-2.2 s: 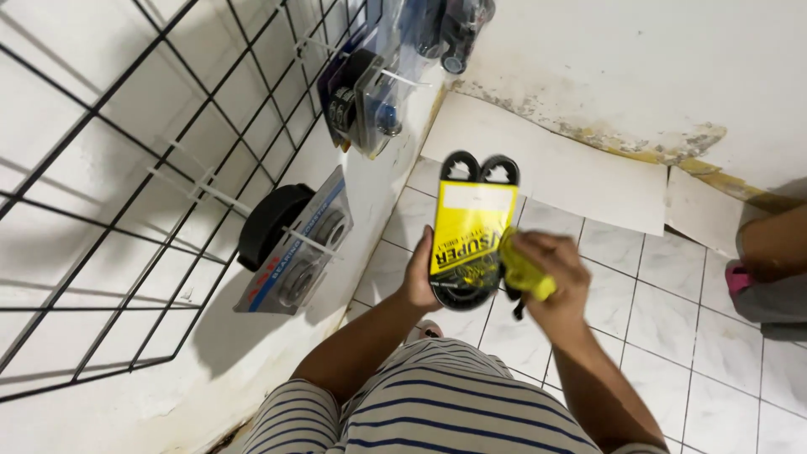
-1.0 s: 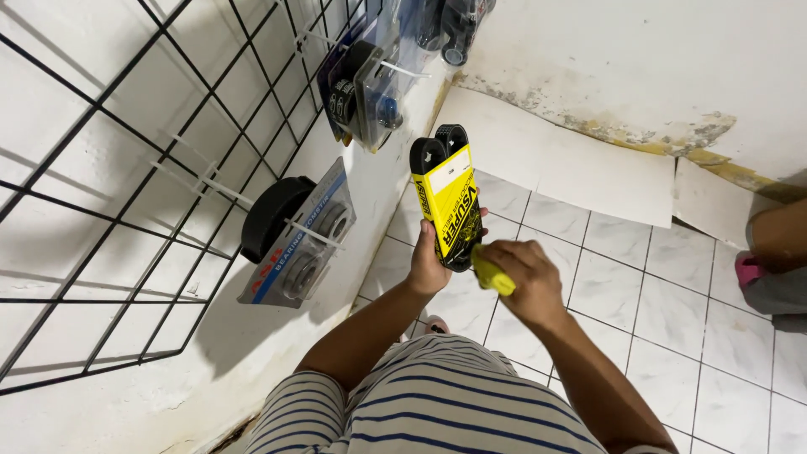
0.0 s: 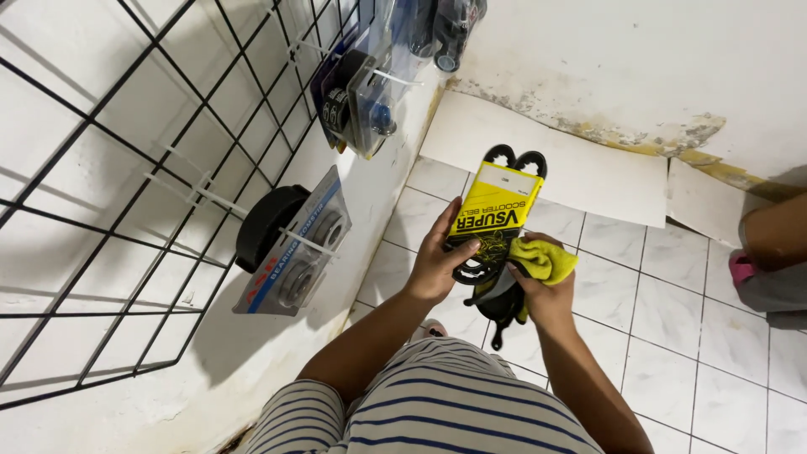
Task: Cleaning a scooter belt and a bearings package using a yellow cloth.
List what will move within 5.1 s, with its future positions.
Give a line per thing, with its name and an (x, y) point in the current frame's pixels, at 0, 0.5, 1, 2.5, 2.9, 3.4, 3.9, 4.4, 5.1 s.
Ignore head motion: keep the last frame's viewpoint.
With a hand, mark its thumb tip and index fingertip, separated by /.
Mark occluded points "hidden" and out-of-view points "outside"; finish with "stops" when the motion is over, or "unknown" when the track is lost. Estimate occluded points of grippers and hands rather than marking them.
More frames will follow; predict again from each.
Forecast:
scooter belt in yellow and black sleeve: (497, 212) (510, 235) (497, 220) (490, 214) (493, 214) (499, 217) (501, 220) (487, 221) (476, 218)
yellow and black cloth: (527, 275) (578, 235) (520, 257) (485, 283) (495, 267) (496, 268) (505, 261) (499, 272) (506, 275)
left hand: (478, 245)/(457, 199) (481, 293)/(484, 221) (482, 278)/(469, 209) (474, 278)/(457, 211) (477, 283)/(459, 217) (480, 283)/(465, 214) (476, 287)/(464, 218) (471, 281)/(455, 215) (464, 278)/(447, 208)
right hand: (501, 271)/(523, 243) (545, 228)/(568, 212) (508, 247)/(508, 234) (463, 284)/(458, 266) (469, 260)/(466, 250) (464, 272)/(467, 261) (475, 253)/(474, 242) (478, 267)/(478, 254) (501, 286)/(496, 251)

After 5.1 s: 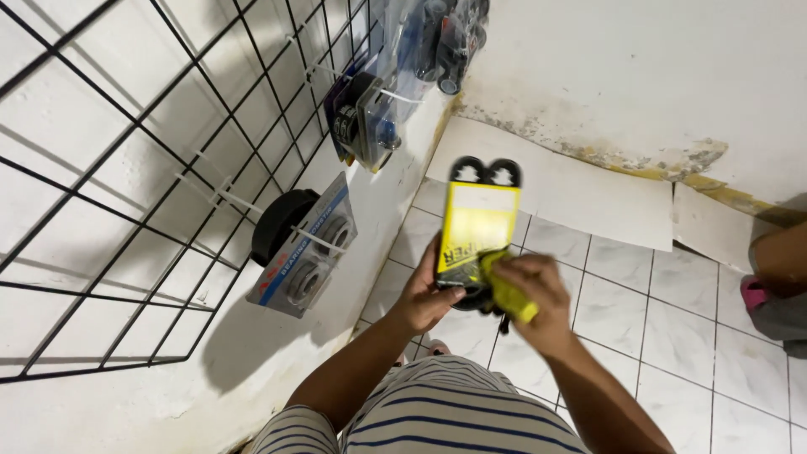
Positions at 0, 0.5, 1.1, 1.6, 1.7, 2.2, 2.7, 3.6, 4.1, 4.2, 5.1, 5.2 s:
scooter belt in yellow and black sleeve: (478, 233) (486, 255) (486, 258) (489, 258) (492, 255) (463, 219) (486, 236) (493, 279) (489, 258) (476, 244) (480, 253) (481, 254)
yellow and black cloth: (507, 290) (539, 249) (546, 238) (557, 234) (563, 231) (520, 266) (566, 261) (544, 247) (552, 260) (533, 276) (519, 237) (524, 233)
left hand: (465, 292)/(450, 224) (466, 302)/(469, 252) (464, 307)/(472, 260) (465, 311)/(463, 255) (466, 310)/(462, 251) (464, 273)/(435, 215) (445, 267)/(408, 212) (476, 287)/(480, 271) (478, 269)/(480, 255) (469, 255)/(469, 241) (472, 268)/(472, 248) (478, 268)/(474, 249)
right hand: (502, 300)/(497, 266) (522, 232)/(533, 260) (552, 226)/(532, 211) (561, 223)/(542, 202) (558, 218)/(551, 197) (501, 261)/(509, 234) (531, 272)/(552, 232) (530, 261)/(522, 228) (522, 257)/(538, 231) (522, 272)/(518, 244) (479, 249)/(474, 233) (489, 238)/(484, 225)

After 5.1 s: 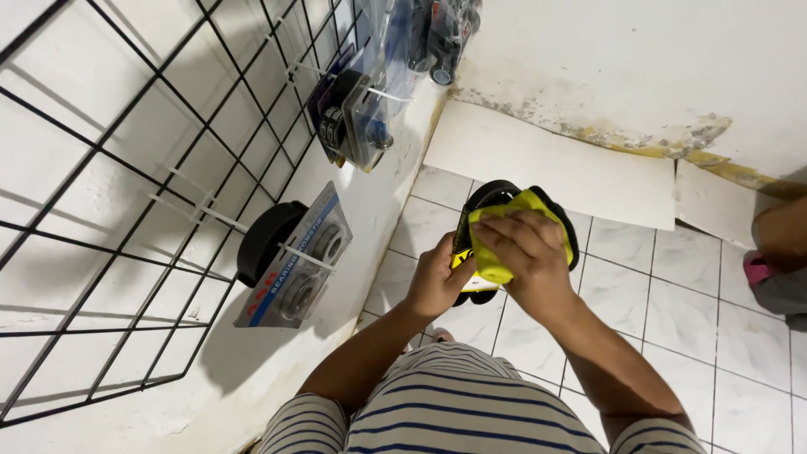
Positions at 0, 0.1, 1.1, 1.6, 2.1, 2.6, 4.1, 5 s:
scooter belt in yellow and black sleeve: (479, 245) (480, 246) (484, 248) (476, 227) (467, 209) (476, 210) (471, 210) (475, 221)
yellow and black cloth: (520, 230) (525, 226) (565, 229) (552, 283) (487, 272) (513, 239) (475, 257) (522, 204)
left hand: (471, 260)/(471, 240) (477, 261)/(473, 241) (474, 256)/(478, 237) (468, 241)/(467, 223) (459, 219)/(458, 212) (450, 212)/(464, 197) (428, 216)/(471, 225) (436, 226)/(480, 227)
right hand: (478, 243)/(472, 227) (488, 232)/(484, 218) (546, 225)/(557, 199) (548, 299)/(546, 268) (478, 289)/(490, 245) (509, 235)/(544, 173) (470, 280)/(442, 268) (512, 229)/(495, 204)

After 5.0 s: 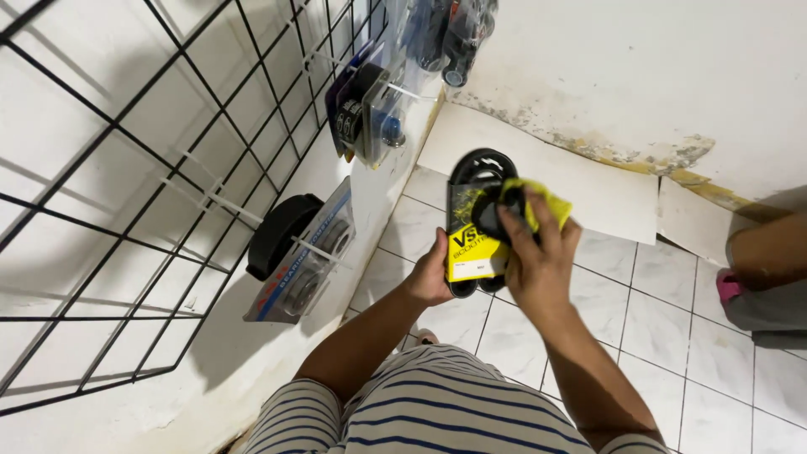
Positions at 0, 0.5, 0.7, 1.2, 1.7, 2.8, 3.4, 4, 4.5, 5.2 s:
scooter belt in yellow and black sleeve: (477, 224) (484, 225) (490, 215) (466, 229) (475, 219) (475, 120) (590, 44) hidden hidden hidden
yellow and black cloth: (525, 209) (484, 310) (473, 297) (472, 307) (494, 289) (533, 202) (616, 257) hidden hidden hidden
left hand: (438, 228)/(481, 231) (435, 237)/(472, 231) (432, 253)/(441, 200) (431, 285)/(422, 237) (438, 280)/(433, 242) (477, 252)/(470, 231) (481, 331)/(470, 415) unknown
right hand: (514, 233)/(499, 208) (487, 280)/(509, 241) (489, 270)/(514, 240) (474, 282)/(471, 259) (484, 268)/(481, 251) (516, 185)/(493, 160) (611, 226)/(555, 186) unknown

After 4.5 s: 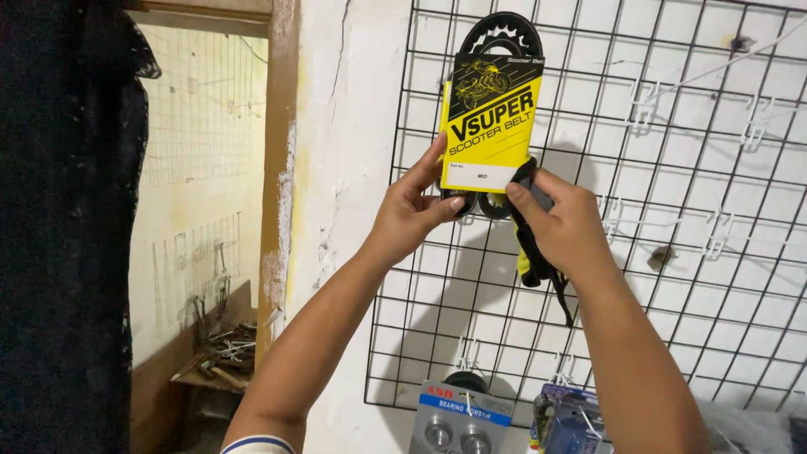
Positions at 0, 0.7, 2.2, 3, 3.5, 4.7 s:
scooter belt in yellow and black sleeve: (492, 117) (492, 66) (492, 86) (488, 98) (487, 103) (486, 106)
yellow and black cloth: (532, 246) (533, 208) (530, 211) (531, 219) stops
left hand: (459, 200)/(441, 132) (456, 151)/(439, 78) (459, 165)/(445, 98) (458, 172)/(443, 110) stops
right hand: (504, 187)/(510, 208) (504, 133)/(512, 164) (511, 148)/(514, 162) (503, 153)/(513, 179) (499, 154)/(507, 181) (505, 159)/(508, 178)

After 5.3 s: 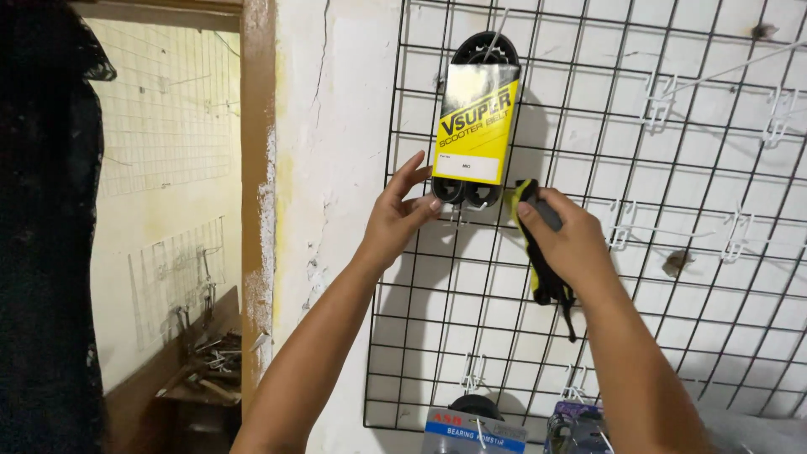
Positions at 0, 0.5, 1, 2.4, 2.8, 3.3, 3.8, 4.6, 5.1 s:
yellow and black cloth: (540, 252) outside outside outside outside outside outside outside outside
ASB bearings blister package: (474, 435) (474, 435) (474, 435) outside outside outside outside outside outside
left hand: (437, 203)/(421, 152) (355, 217)/(343, 188) outside outside outside outside outside outside outside

